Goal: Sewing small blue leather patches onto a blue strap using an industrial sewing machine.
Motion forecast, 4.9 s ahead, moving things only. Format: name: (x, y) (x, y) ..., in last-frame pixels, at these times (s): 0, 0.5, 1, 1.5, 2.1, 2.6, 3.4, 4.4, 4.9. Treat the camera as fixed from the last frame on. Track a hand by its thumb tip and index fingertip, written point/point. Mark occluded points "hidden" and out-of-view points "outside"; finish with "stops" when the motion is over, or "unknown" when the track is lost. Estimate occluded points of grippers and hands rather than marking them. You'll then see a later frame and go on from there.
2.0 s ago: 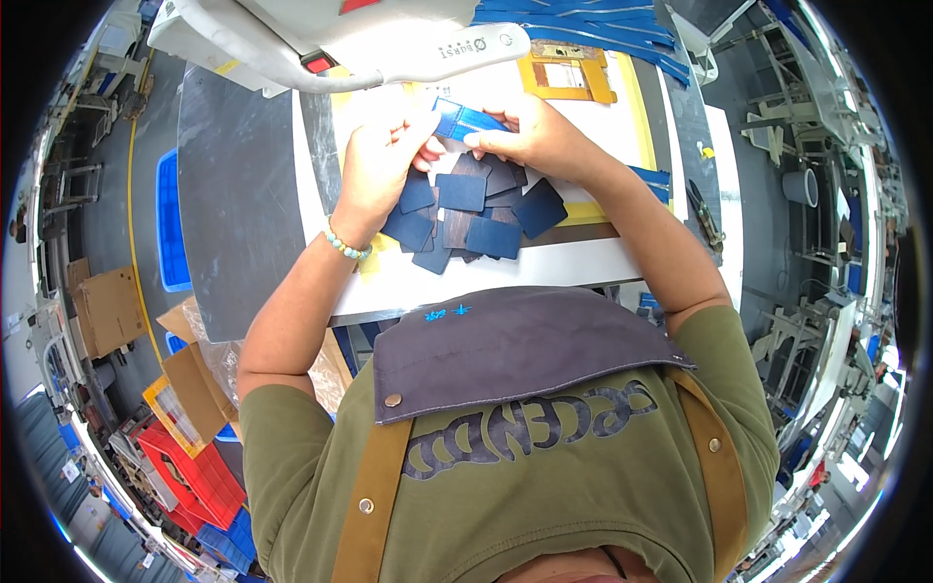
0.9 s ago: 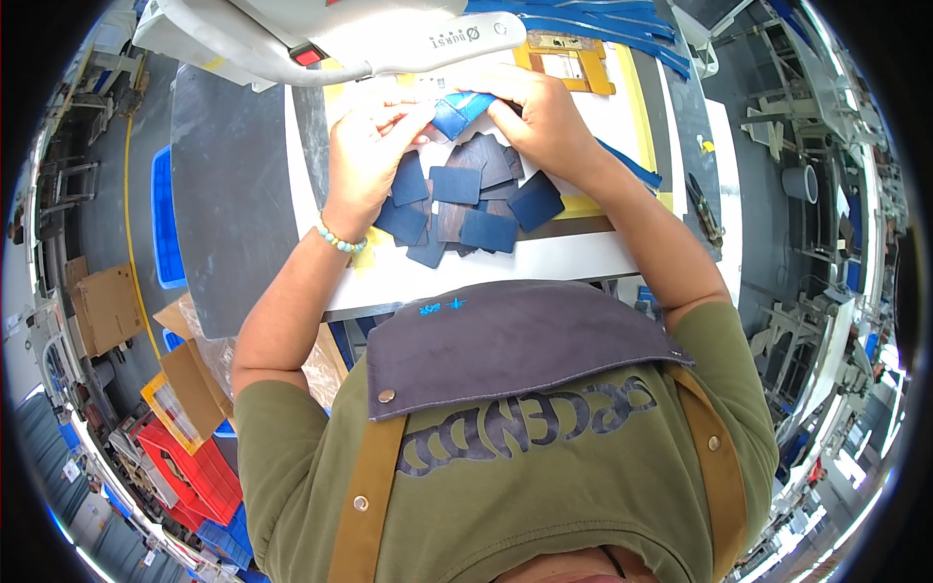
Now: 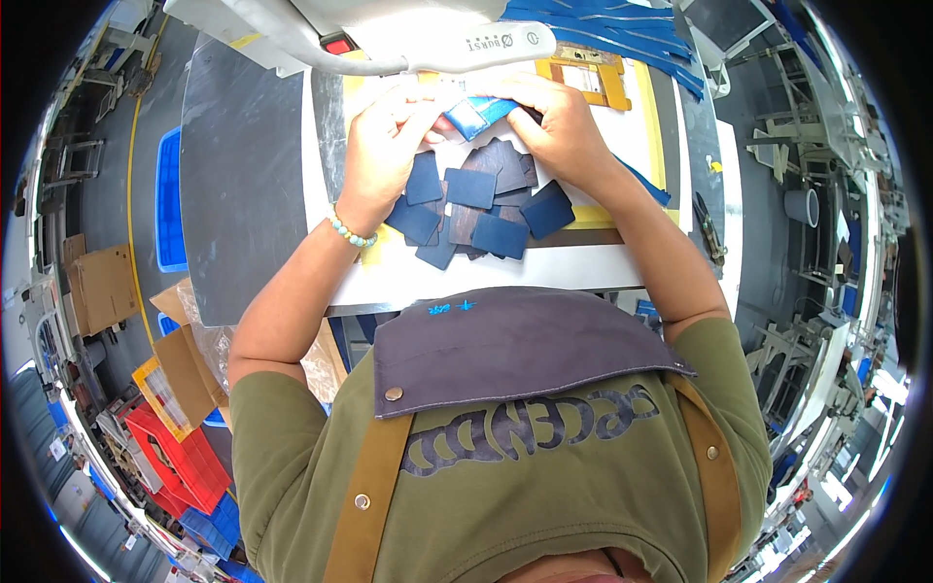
blue zipper strap: (496, 109) (471, 149) (249, 118) (266, 128) stops
pile of blue leather patches: (472, 201) (472, 201) (472, 201) (472, 201) (488, 220) (489, 215) (491, 217) (464, 200) (464, 200)
small blue leather patch: hidden hidden hidden hidden hidden (512, 195) (517, 146) (428, 97) (452, 92)
left hand: (437, 108)/(446, 100) (409, 125)/(464, 120) (191, 115)/(201, 101) (209, 130)/(197, 109) (481, 261)/(490, 162) (476, 279)/(505, 173) (480, 191)/(507, 165) (407, 134)/(435, 110) (426, 117)/(442, 102)
right hand: (510, 110)/(489, 91) (492, 223)/(471, 186) (555, 253)/(535, 223) (615, 203)/(602, 179) (517, 240)/(503, 181) (544, 195)/(529, 179) (536, 142)/(531, 144) (490, 104)/(483, 86) (500, 106)/(481, 92)

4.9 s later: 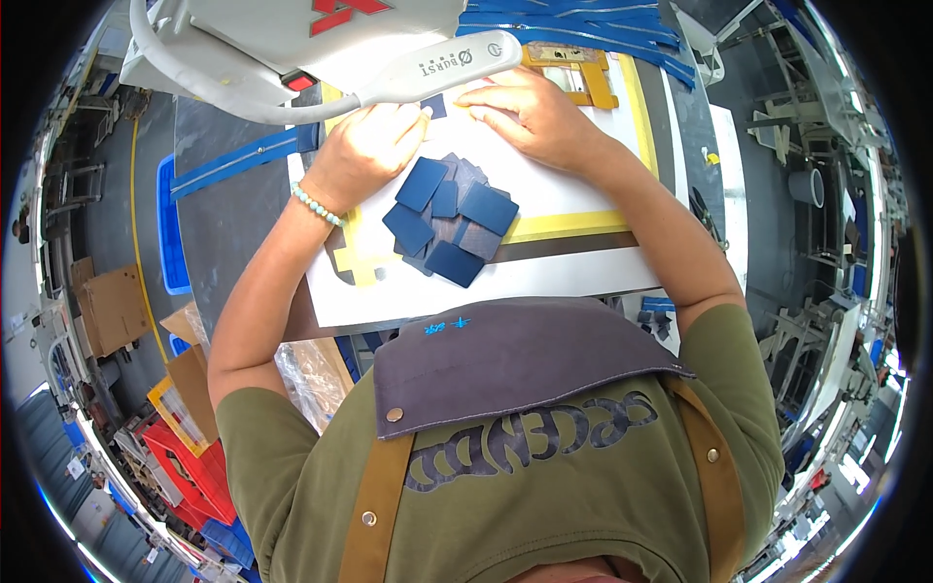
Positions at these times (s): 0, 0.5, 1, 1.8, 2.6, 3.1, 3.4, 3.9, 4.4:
left hand: (408, 133)/(422, 117) (399, 130)/(415, 121) (403, 129)/(421, 117) (413, 115)/(421, 113) (407, 102)/(402, 107) (426, 104)/(425, 105) (395, 126)/(400, 112) (391, 128)/(407, 117) (395, 138)/(412, 123)
right hand: (481, 116)/(460, 103) (480, 115)/(457, 101) (480, 114)/(459, 99) (468, 124)/(449, 110) (459, 138)/(438, 118) (449, 136)/(438, 122) (467, 114)/(453, 99) (469, 93)/(453, 82) (462, 125)/(451, 112)

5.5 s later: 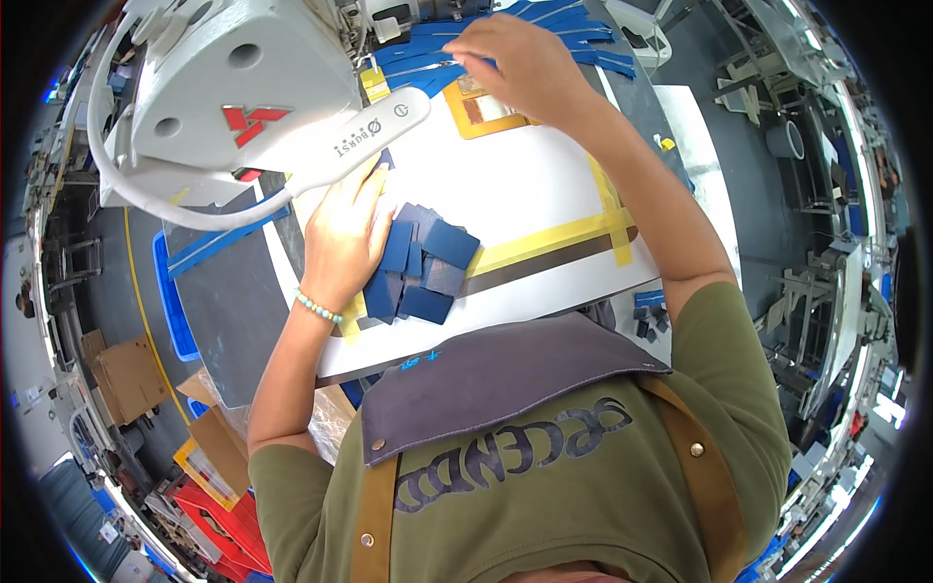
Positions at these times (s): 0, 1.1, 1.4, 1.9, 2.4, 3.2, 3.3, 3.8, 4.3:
blue zipper strap: (434, 67) (452, 134) (465, 120) (440, 136) (510, 113) (434, 143) (434, 140) (427, 143) (495, 119)
left hand: (384, 204)/(382, 171) (385, 201)/(384, 169) (383, 199)/(381, 170) (382, 198)/(381, 170) (383, 199)/(381, 172) (384, 199)/(383, 172) (383, 200)/(383, 172) (385, 200)/(381, 171) (355, 213)/(351, 188)
right hand: (456, 80)/(449, 62) (452, 123)/(443, 116) (514, 88)/(508, 78) (455, 151)/(425, 144) (443, 174)/(412, 162) (435, 104)/(407, 103) (441, 133)/(426, 124) (457, 144)/(438, 145) (419, 188)/(396, 173)

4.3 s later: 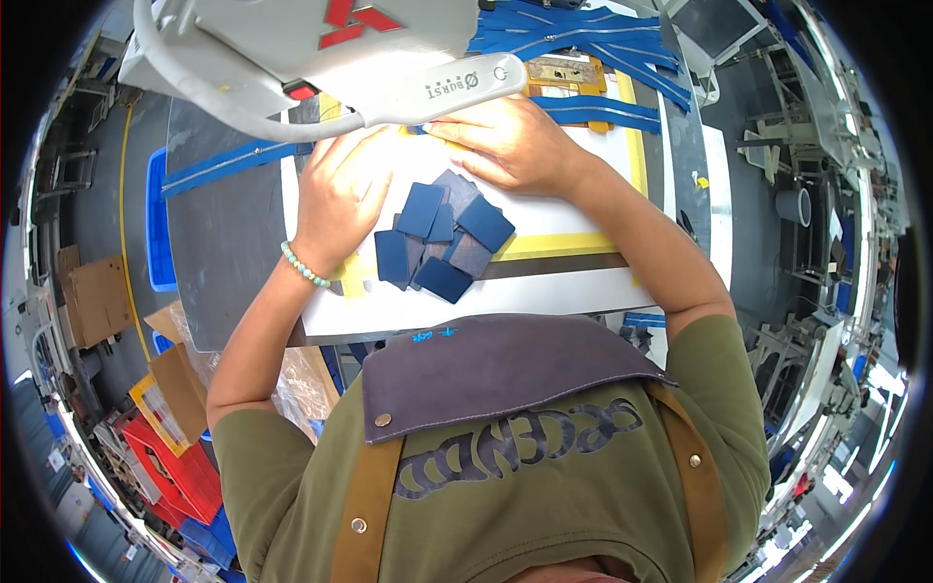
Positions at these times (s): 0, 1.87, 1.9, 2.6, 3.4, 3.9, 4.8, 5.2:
left hand: (386, 167)/(389, 140) (395, 169)/(411, 146) (394, 169)/(410, 147) (399, 168)/(419, 145) (400, 167)/(412, 137) (411, 172)/(417, 139) (390, 160)/(420, 138) (396, 160)/(420, 142)
right hand: (459, 158)/(439, 136) (465, 154)/(452, 139) (465, 155)/(452, 139) (462, 157)/(444, 135) (451, 127)/(436, 120) (459, 133)/(445, 128) (475, 147)/(451, 130) (485, 143)/(451, 129)

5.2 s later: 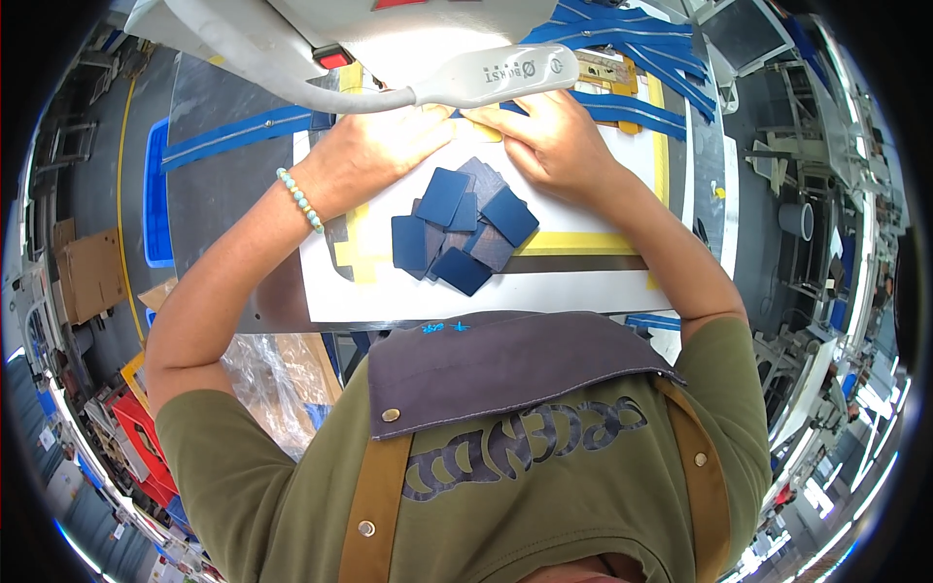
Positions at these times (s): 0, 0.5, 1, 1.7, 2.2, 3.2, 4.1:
blue zipper strap: (592, 106) (594, 104) (590, 107) (592, 107) (589, 106) (589, 105) (609, 98)
left hand: (417, 143)/(444, 126) (415, 143)/(435, 126) (422, 144)/(445, 126) (423, 143)/(451, 122) (424, 141)/(453, 120) (423, 140)/(449, 117) (395, 139)/(407, 122)
right hand: (513, 134)/(479, 116) (496, 131)/(461, 122) (514, 145)/(493, 130) (514, 141)/(495, 128) (515, 143)/(492, 124) (514, 143)/(490, 122) (517, 137)/(501, 118)

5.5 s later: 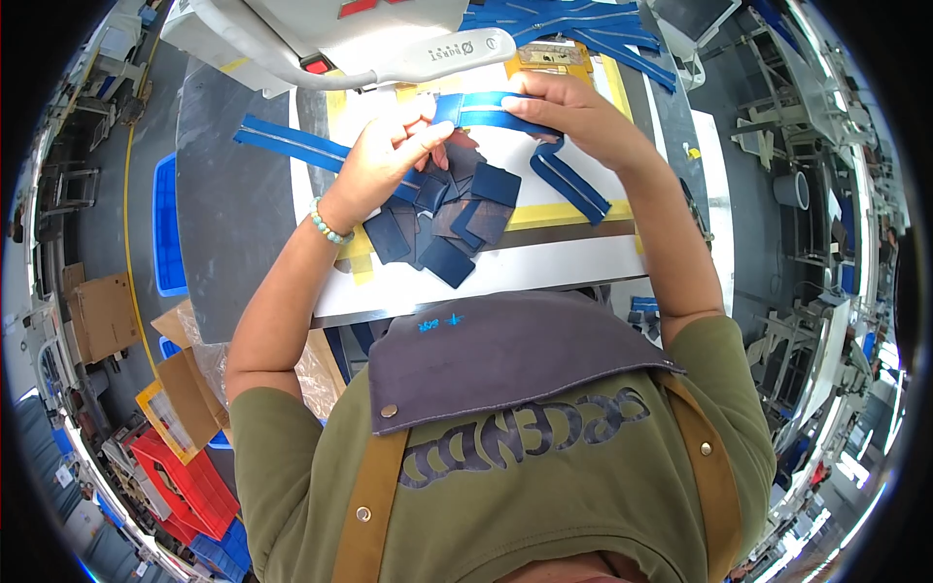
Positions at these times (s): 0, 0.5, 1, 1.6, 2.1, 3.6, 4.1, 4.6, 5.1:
blue zipper strap: (528, 122) (513, 130) (492, 143) (491, 151) (433, 217) (258, 151) stops
pile of blue leather patches: (445, 216) (445, 216) (445, 216) (445, 216) (445, 216) (445, 216) (474, 204) (463, 189) (463, 189)
small blue leather patch: (446, 111) (436, 118) (437, 117) (436, 123) (388, 132) (314, 134) stops
small blue leather patch: hidden hidden hidden hidden hidden hidden hidden (473, 177) (411, 103)
left hand: (441, 122)/(460, 138) (426, 116)/(440, 141) (425, 120)/(439, 146) (399, 115)/(426, 130) (368, 110)/(410, 116) (224, 177)/(217, 120) (471, 260)/(489, 166) (424, 199)/(453, 178) (385, 136)/(405, 112)
right hand: (504, 110)/(502, 120) (485, 121)/(491, 139) (445, 117)/(428, 129) (452, 145)/(445, 149) (494, 261)/(427, 203) (515, 202)/(497, 168) (525, 196)/(502, 170) (484, 161)/(472, 152) (464, 99)/(457, 94)

